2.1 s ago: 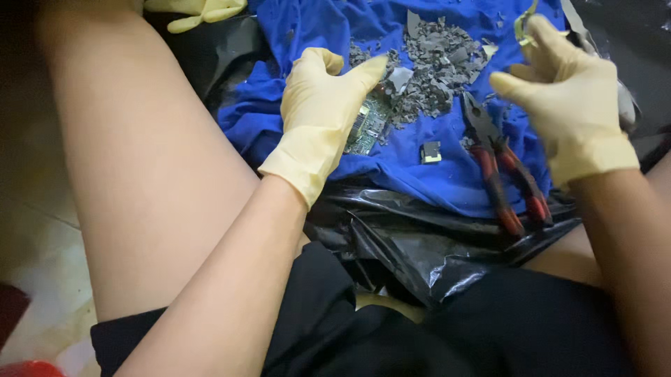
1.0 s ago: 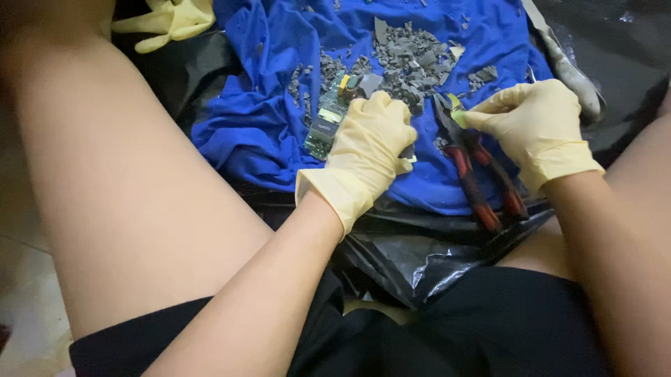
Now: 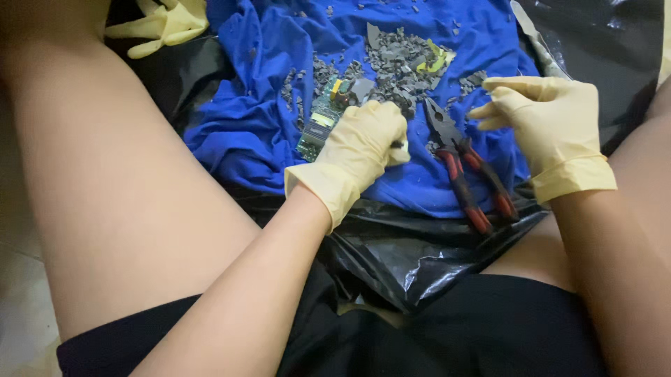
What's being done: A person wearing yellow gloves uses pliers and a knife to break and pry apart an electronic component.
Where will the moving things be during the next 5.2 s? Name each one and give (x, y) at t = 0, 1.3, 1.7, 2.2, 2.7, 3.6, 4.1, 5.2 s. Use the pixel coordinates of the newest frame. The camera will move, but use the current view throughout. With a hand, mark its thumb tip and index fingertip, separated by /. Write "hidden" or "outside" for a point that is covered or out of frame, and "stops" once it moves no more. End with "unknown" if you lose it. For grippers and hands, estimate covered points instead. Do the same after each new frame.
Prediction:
small black transformer component: (398, 145) (422, 103) (422, 99) (421, 94) (421, 89) (417, 92) (422, 95) (420, 87)
left hand: (397, 161)/(398, 152) (423, 83)/(429, 109) (439, 104)/(426, 107) (436, 96)/(427, 95) (412, 65)/(424, 98) (407, 67)/(408, 93) (414, 79)/(425, 104) (411, 69)/(419, 93)
right hand: (496, 96)/(483, 90) (447, 98)/(441, 85) (439, 107)/(428, 113) (453, 90)/(431, 100) (441, 98)/(438, 87) (433, 102)/(440, 86) (453, 93)/(436, 105) (442, 95)/(428, 107)

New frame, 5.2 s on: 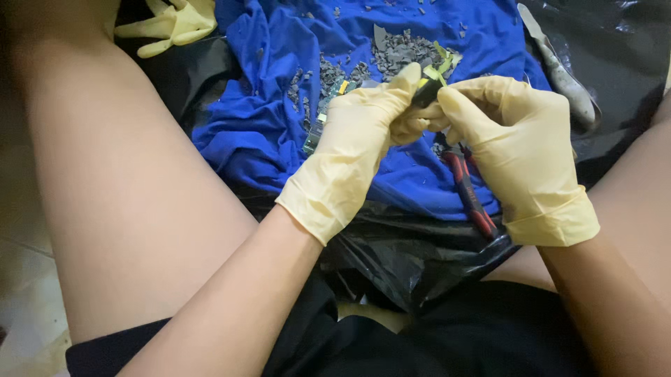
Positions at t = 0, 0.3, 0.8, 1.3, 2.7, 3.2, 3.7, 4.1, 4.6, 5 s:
left hand: (417, 72)/(424, 95) (424, 80)/(431, 93) (431, 84)/(425, 104) (427, 89)/(431, 118) (432, 75)/(418, 110) (402, 77)/(411, 98) (416, 72)/(438, 87) (426, 76)/(438, 98) (450, 81)/(471, 144) (417, 84)/(440, 99)
right hand: (448, 98)/(434, 110) (446, 93)/(425, 107) (463, 103)/(454, 131) (459, 113)/(453, 125) (452, 99)/(442, 122) (435, 105)/(422, 82) (446, 83)/(434, 106) (448, 91)/(434, 104) (468, 77)/(486, 132) (444, 102)/(437, 90)

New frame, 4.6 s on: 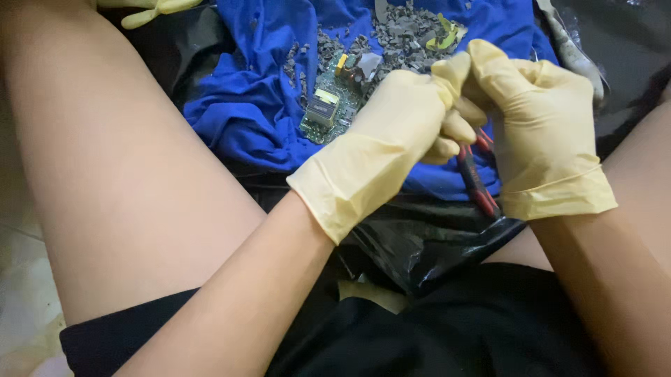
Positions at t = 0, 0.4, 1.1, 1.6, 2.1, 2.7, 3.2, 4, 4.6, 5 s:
small black transformer component: (436, 71) (434, 74) (426, 95) (423, 100) (422, 99) (435, 91) (430, 101) (441, 94) (440, 99) (442, 92)
left hand: (460, 50)/(479, 121) (423, 55)/(448, 72) (427, 78)/(421, 95) (428, 82)/(419, 100) (426, 81)/(417, 100) (436, 68)/(446, 84) (437, 80)/(421, 104) (447, 85)/(434, 114) (447, 76)/(468, 90) (456, 93)/(418, 150)
right hand: (480, 45)/(498, 106) (453, 72)/(446, 60) (472, 83)/(455, 105) (464, 81)/(436, 86) (457, 87)/(437, 93) (476, 60)/(459, 85) (452, 104)/(452, 99) (467, 89)/(450, 109) (471, 90)/(447, 84) (479, 106)/(458, 118)

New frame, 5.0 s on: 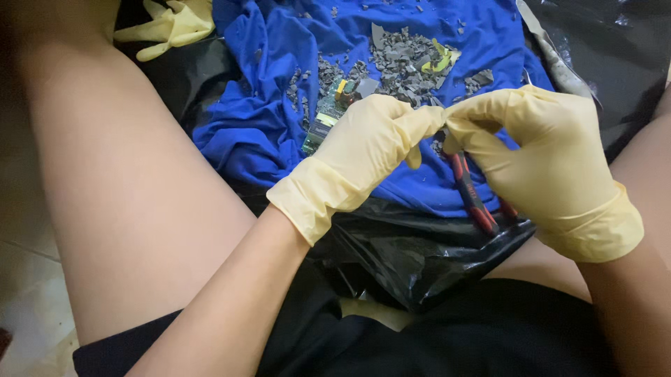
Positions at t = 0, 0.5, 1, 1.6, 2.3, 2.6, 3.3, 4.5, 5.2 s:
small black transformer component: (432, 115) (434, 107) (436, 112) (438, 119) (450, 112) (451, 110) (440, 118) (445, 99) (355, 94)
yellow tape strip: hidden hidden hidden hidden (460, 96) (467, 91) hidden (460, 89) (483, 66)
left hand: (443, 117)/(411, 169) (443, 119)/(395, 146) (448, 105)/(419, 157) (444, 80)/(432, 150) (441, 70)/(434, 120) (442, 74)/(441, 127) (434, 76)/(415, 144) (413, 70)/(415, 112) (351, 86)/(362, 102)
right hand: (467, 127)/(449, 138) (464, 120)/(452, 124) (455, 105)/(440, 138) (447, 113)/(450, 145) (470, 109)/(482, 138) (477, 117)/(472, 139) (453, 96)/(444, 150) (476, 68)/(476, 135) (480, 78)/(487, 96)

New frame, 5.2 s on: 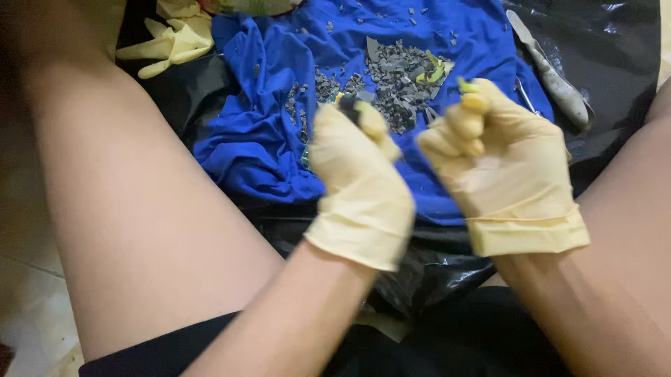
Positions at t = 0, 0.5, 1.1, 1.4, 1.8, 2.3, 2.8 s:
small black transformer component: (349, 109) (328, 108) (327, 108) (365, 100) (413, 101) (439, 119) (438, 123)
yellow tape strip: (467, 88) (465, 52) (430, 64) stops
left hand: (345, 102)/(356, 117) (303, 104)/(346, 126) (301, 96)/(350, 120) (347, 60)/(392, 99) (405, 64)/(430, 105) (441, 86)/(422, 129) (439, 88)/(419, 133)
right hand: (468, 95)/(475, 112) (463, 44)/(468, 54) (442, 39)/(433, 78) (491, 50)/(476, 64) (428, 130)/(431, 111) (470, 102)/(457, 142) (458, 114)/(451, 149)

